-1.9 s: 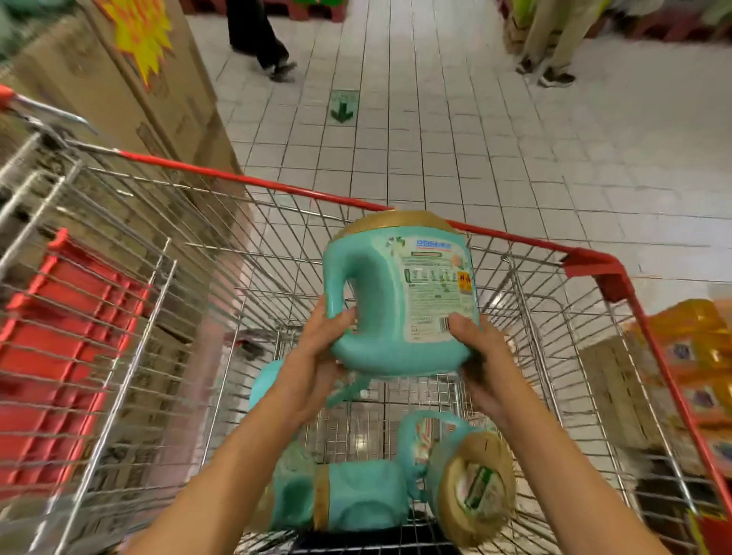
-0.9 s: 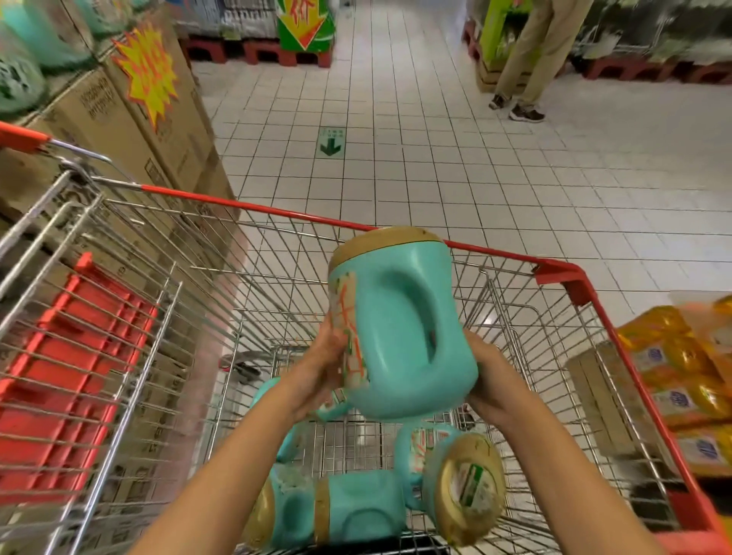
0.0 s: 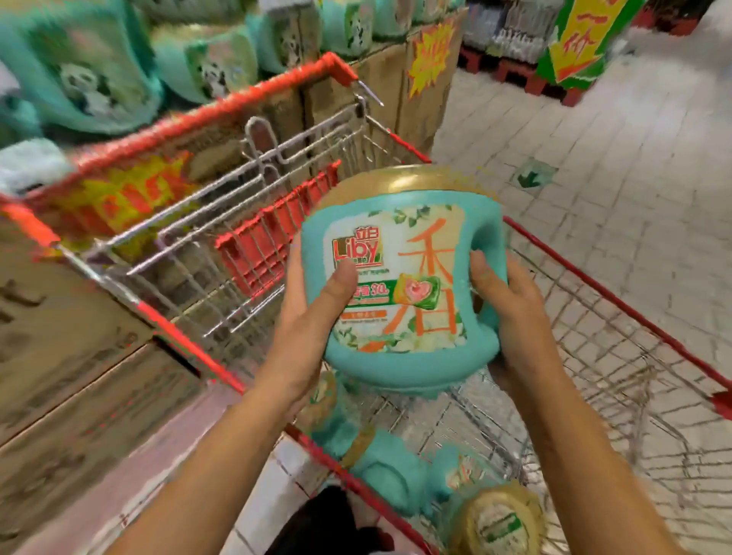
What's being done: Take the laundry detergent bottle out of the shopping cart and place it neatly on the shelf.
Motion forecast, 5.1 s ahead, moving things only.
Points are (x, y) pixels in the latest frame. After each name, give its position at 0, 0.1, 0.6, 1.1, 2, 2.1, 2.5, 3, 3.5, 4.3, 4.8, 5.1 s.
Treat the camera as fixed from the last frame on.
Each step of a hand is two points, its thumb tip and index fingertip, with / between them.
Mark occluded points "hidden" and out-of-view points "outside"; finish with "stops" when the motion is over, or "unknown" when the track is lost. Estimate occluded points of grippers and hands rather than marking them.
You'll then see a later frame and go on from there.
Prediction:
teal detergent bottle with gold lid: (406, 278) (331, 270) outside hidden hidden hidden hidden hidden hidden hidden hidden hidden
left hand: (342, 274)/(312, 228) (236, 297)/(220, 242) unknown
right hand: (455, 257)/(441, 243) (376, 252)/(364, 240) outside unknown

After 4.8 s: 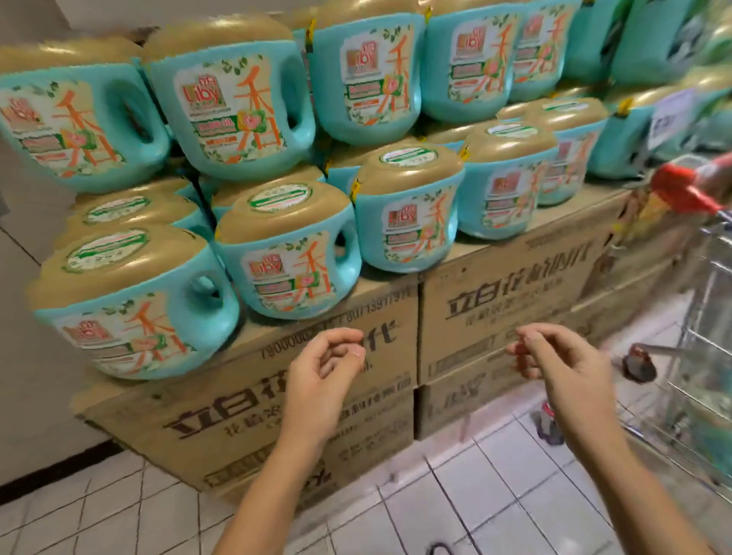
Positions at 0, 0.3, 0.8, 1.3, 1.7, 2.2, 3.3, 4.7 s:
left hand: (370, 358)/(376, 348) (509, 454)/(519, 445) outside outside outside outside outside outside
right hand: (532, 345)/(521, 351) (669, 498)/(655, 500) outside outside outside outside outside outside

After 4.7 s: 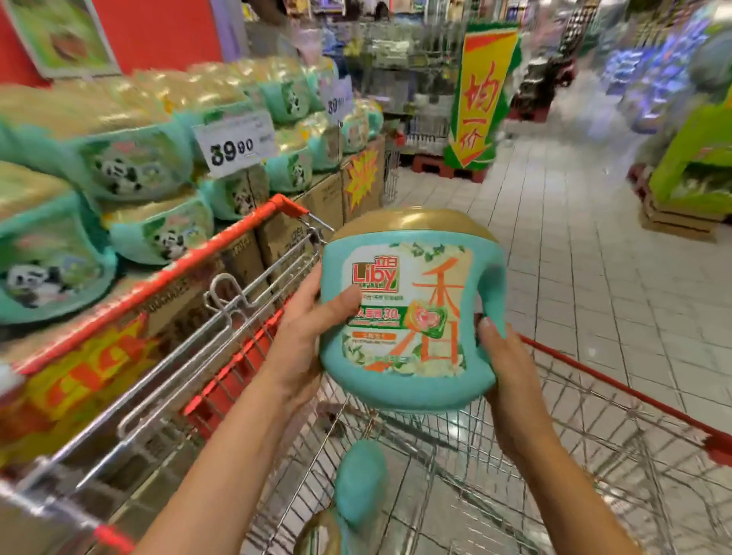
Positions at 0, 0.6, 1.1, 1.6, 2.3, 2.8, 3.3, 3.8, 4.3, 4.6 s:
teal detergent bottle with gold lid: (412, 309) outside hidden hidden hidden hidden hidden hidden hidden hidden
right hand: (478, 319)/(459, 319) outside unknown

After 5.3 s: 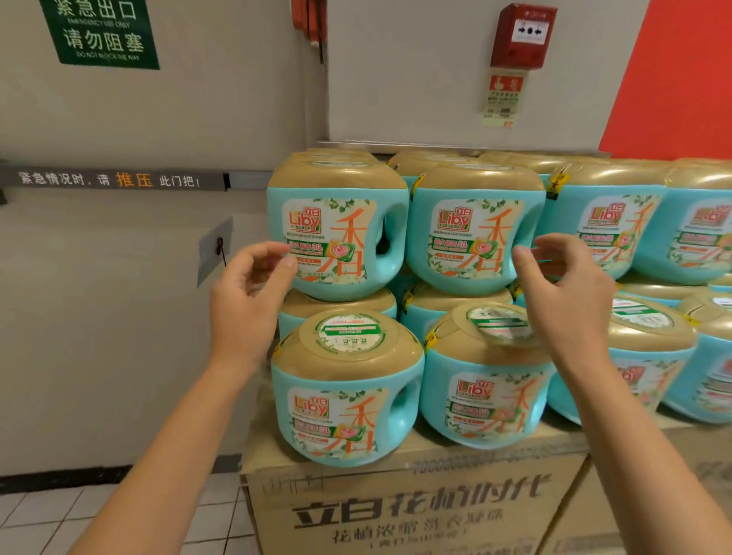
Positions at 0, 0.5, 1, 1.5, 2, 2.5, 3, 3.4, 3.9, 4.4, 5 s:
left hand: (297, 266)/(291, 251) outside outside outside outside outside outside outside outside outside outside
right hand: (521, 251)/(535, 245) outside unknown

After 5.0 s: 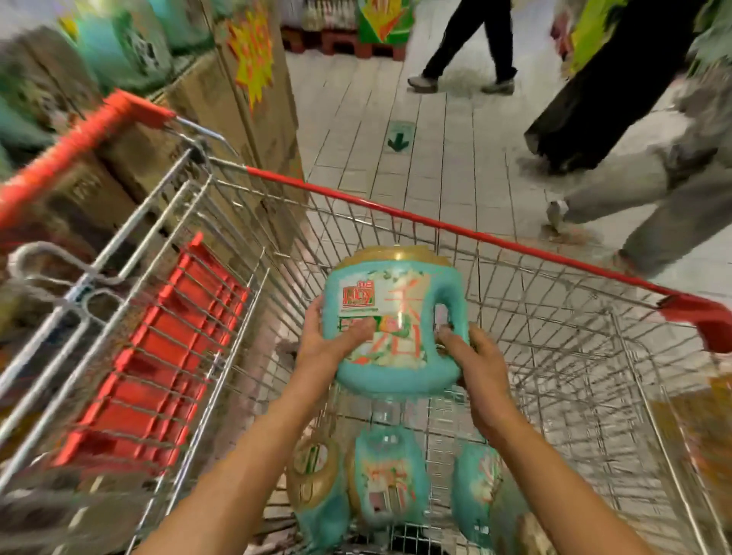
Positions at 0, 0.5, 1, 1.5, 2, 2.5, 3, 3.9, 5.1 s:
teal detergent bottle with gold lid: (396, 322) (363, 381) outside hidden hidden hidden hidden hidden hidden
left hand: (373, 335)/(341, 297) (330, 445)/(263, 362) unknown
right hand: (439, 331)/(439, 333) (431, 372)/(429, 378) outside unknown

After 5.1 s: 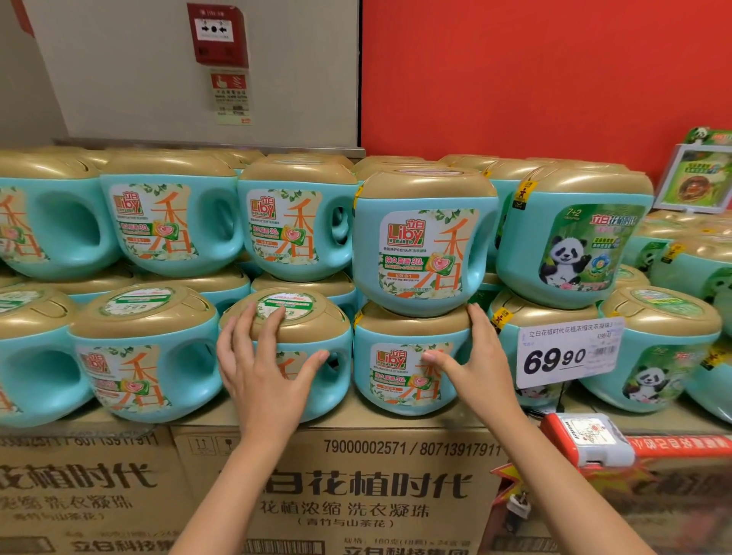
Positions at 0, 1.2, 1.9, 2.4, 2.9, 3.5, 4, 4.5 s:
teal detergent bottle with gold lid: (424, 240) (423, 241) (449, 252) hidden hidden hidden hidden hidden
left hand: (324, 353)/(282, 313) (412, 260)/(358, 217) outside outside outside outside outside outside
right hand: (422, 351)/(468, 300) (430, 350)/(471, 303) outside outside outside outside outside unknown

